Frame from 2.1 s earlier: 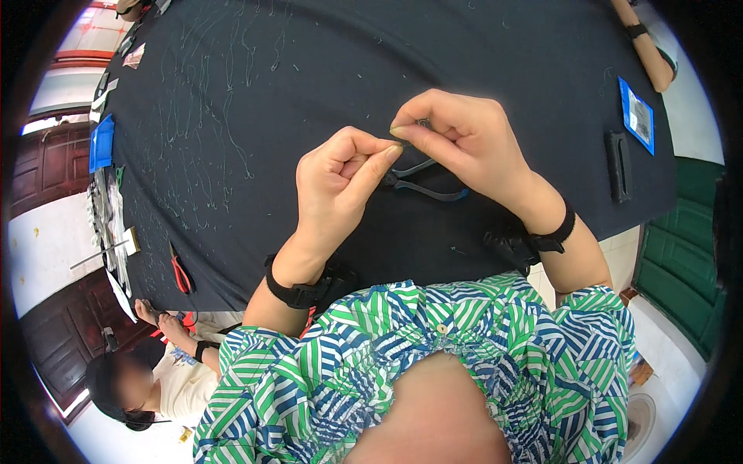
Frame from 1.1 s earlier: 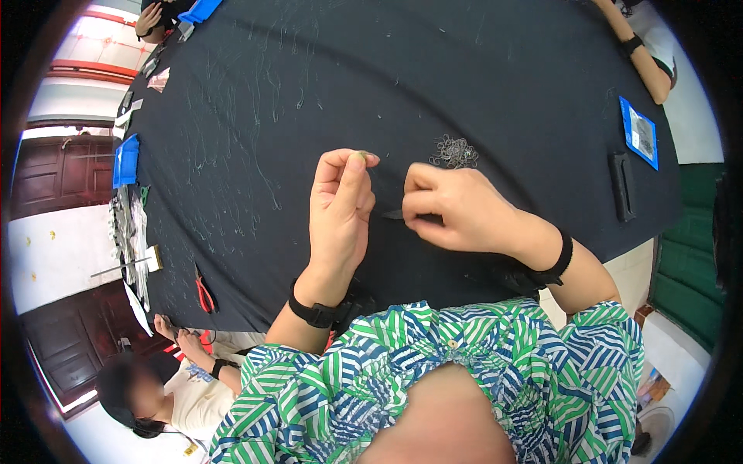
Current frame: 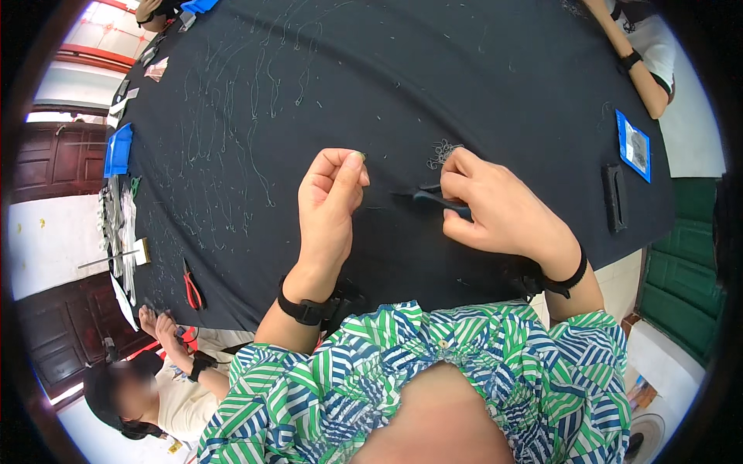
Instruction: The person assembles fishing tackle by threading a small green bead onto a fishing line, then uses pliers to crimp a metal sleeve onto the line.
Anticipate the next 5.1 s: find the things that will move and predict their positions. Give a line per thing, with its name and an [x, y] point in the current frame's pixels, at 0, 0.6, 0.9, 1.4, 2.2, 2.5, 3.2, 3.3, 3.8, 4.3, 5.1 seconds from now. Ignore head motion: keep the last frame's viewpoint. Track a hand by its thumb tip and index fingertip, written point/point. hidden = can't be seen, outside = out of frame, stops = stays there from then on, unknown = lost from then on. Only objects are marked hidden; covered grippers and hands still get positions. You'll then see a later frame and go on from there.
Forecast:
black pliers with blue-tipped handles: [432, 197] [428, 168] [425, 168] [484, 110] [589, 80] [542, 125] [422, 211] stops
green fishing line with hook: [362, 157] [369, 160] [369, 160] [397, 112] [408, 102] [380, 136] [410, 171] [412, 177] stops
left hand: [353, 157]/[362, 160] [360, 162]/[363, 165] [359, 162]/[364, 165] [347, 152]/[350, 154] [337, 144]/[343, 142] [337, 144]/[344, 144] [395, 176]/[392, 173] [400, 183]/[397, 180] [407, 192]/[400, 189] stops
right hand: [453, 216]/[458, 198] [457, 202]/[462, 178] [452, 196]/[459, 177] [502, 142]/[514, 131] [584, 96]/[594, 99] [528, 135]/[538, 126] [436, 191]/[442, 168] [432, 193]/[435, 162] [427, 188]/[431, 183] stops

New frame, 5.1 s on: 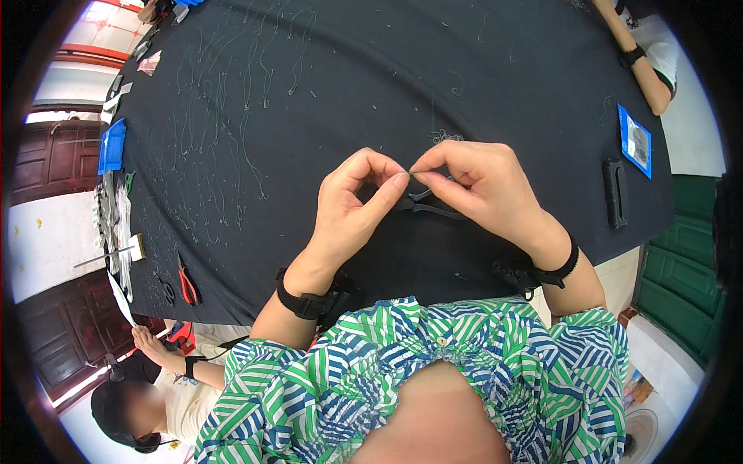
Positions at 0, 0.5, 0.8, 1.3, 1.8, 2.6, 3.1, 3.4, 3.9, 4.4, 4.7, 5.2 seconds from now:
green fishing line with hook: [411, 173] [411, 175] [410, 177] [411, 177] [410, 179] [443, 130] [468, 195] [462, 167] [453, 172] [454, 168] [448, 174] [443, 180]
left hand: [402, 180]/[397, 180] [402, 182]/[397, 180] [402, 184]/[396, 181] [404, 185]/[398, 187] [404, 185]/[399, 187] [403, 169]/[399, 171] [442, 203]/[439, 206] [436, 183]/[434, 188] [433, 190]/[431, 193] [435, 190]/[428, 192] stops
right hand: [430, 180]/[426, 172] [425, 178]/[422, 170] [426, 179]/[420, 172] [424, 180]/[421, 175] [427, 183]/[420, 172] [501, 103]/[503, 91] [492, 209]/[494, 201] [500, 167]/[497, 149] [477, 167]/[473, 153] [484, 158]/[477, 145] [478, 171]/[474, 157] [468, 182]/[467, 167]

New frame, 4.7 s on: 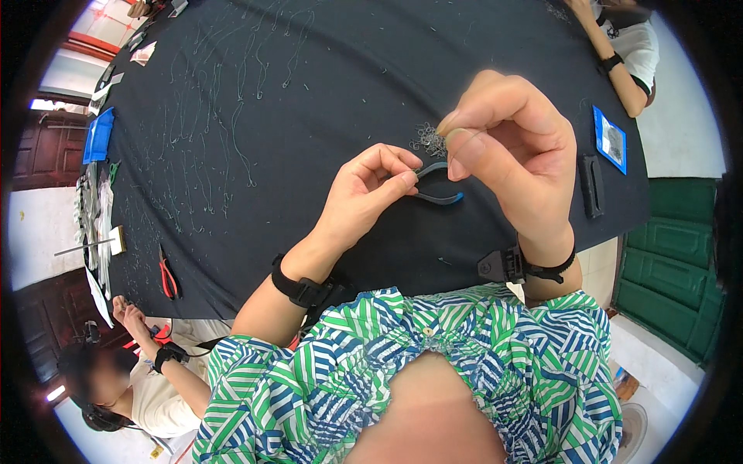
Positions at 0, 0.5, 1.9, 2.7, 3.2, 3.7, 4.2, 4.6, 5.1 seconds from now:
green fishing line with hook: [427, 155] [423, 160] [426, 160] [430, 149] [393, 164] [393, 173] [395, 166] [394, 169] [403, 171]
left hand: [412, 176]/[407, 177] [411, 175]/[406, 177] [415, 179]/[408, 177] [412, 180]/[406, 178] [386, 160]/[382, 162] [387, 171]/[382, 176] [385, 161]/[388, 171] [387, 164]/[387, 171] [396, 166]/[395, 173]
right hand: [455, 140]/[452, 125] [446, 148]/[445, 133] [449, 153]/[445, 138] [467, 125]/[461, 101] [411, 171]/[388, 147] [408, 171]/[409, 162] [418, 164]/[416, 159] [411, 169]/[414, 163] [419, 171]/[421, 165]

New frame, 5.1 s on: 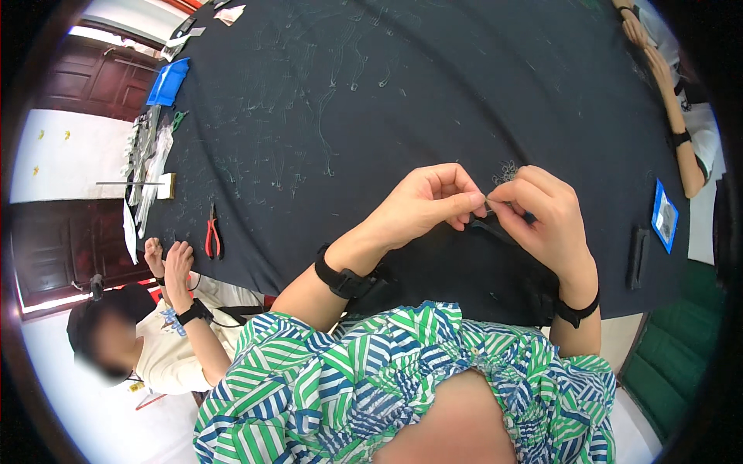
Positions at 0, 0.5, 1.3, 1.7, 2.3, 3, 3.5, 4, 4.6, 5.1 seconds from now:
green fishing line with hook: [486, 202] [506, 166] [261, 86] [230, 52] [245, 60] hidden hidden hidden hidden hidden
green fishing line: hidden hidden hidden hidden hidden [579, 107] [579, 107] [539, 139] [539, 145] [550, 139]
left hand: [481, 195]/[477, 201] [451, 169]/[446, 173] [238, 84]/[235, 90] [214, 47]/[216, 49] [228, 65]/[229, 61] [370, 141]/[382, 132] [480, 217]/[485, 217] [472, 181]/[478, 184] [484, 192]/[491, 193] [478, 169]/[486, 172]
right hand: [500, 206]/[504, 201] [567, 166]/[569, 167] [545, 175]/[549, 177] [546, 170]/[550, 168] [553, 161]/[557, 160] [581, 144]/[584, 129] [580, 133]/[579, 121] [549, 148]/[553, 143] [549, 147]/[552, 141] [556, 145]/[561, 138]

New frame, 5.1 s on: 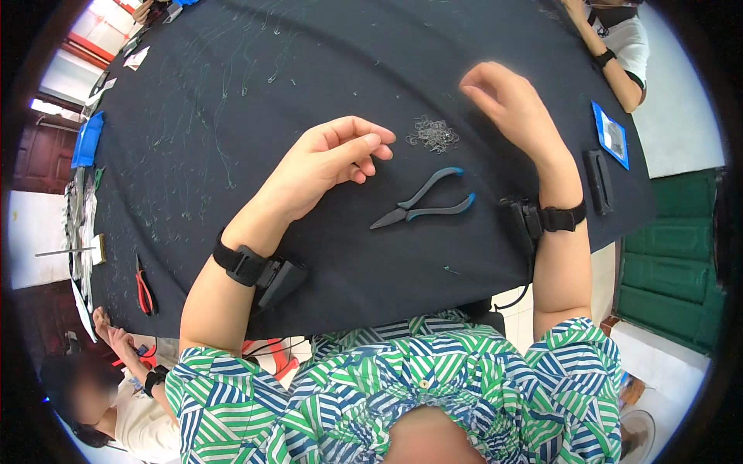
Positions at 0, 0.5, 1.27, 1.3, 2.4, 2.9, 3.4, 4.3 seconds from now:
green fishing line: [459, 89] [440, 98] [388, 136] [387, 137] [384, 143] [376, 140] [377, 210] [380, 138]
left hand: [376, 138]/[390, 140] [371, 139]/[384, 140] [376, 142]/[388, 142] [377, 144]/[388, 144] [376, 135]/[381, 128] [345, 116]/[350, 111] [369, 137]/[381, 127] [336, 132]/[340, 110]
right hand: [467, 91]/[470, 83] [449, 97]/[453, 92] [399, 135]/[401, 129] [397, 136]/[399, 130] [399, 149]/[405, 144] [395, 149]/[403, 144] [407, 130]/[408, 123] [410, 139]/[412, 136]

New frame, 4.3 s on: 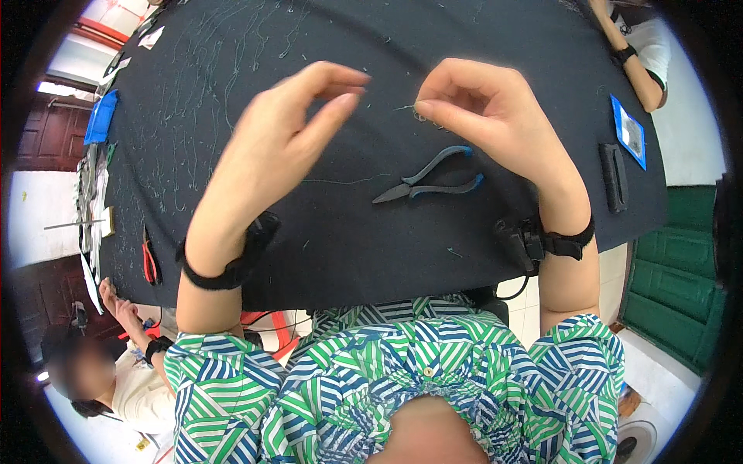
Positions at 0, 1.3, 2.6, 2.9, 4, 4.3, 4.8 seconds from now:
left hand: [353, 101]/[358, 81] [391, 105]/[400, 120] [384, 98]/[387, 109] [385, 102]/[391, 112] [393, 106]/[398, 118] [392, 106]/[398, 121] [394, 110]/[400, 124]
right hand: [427, 112]/[429, 110] [440, 95]/[444, 90] [409, 112]/[404, 108] [410, 107]/[404, 99] [419, 116]/[423, 107] [422, 115]/[428, 109] [419, 121]/[421, 115]

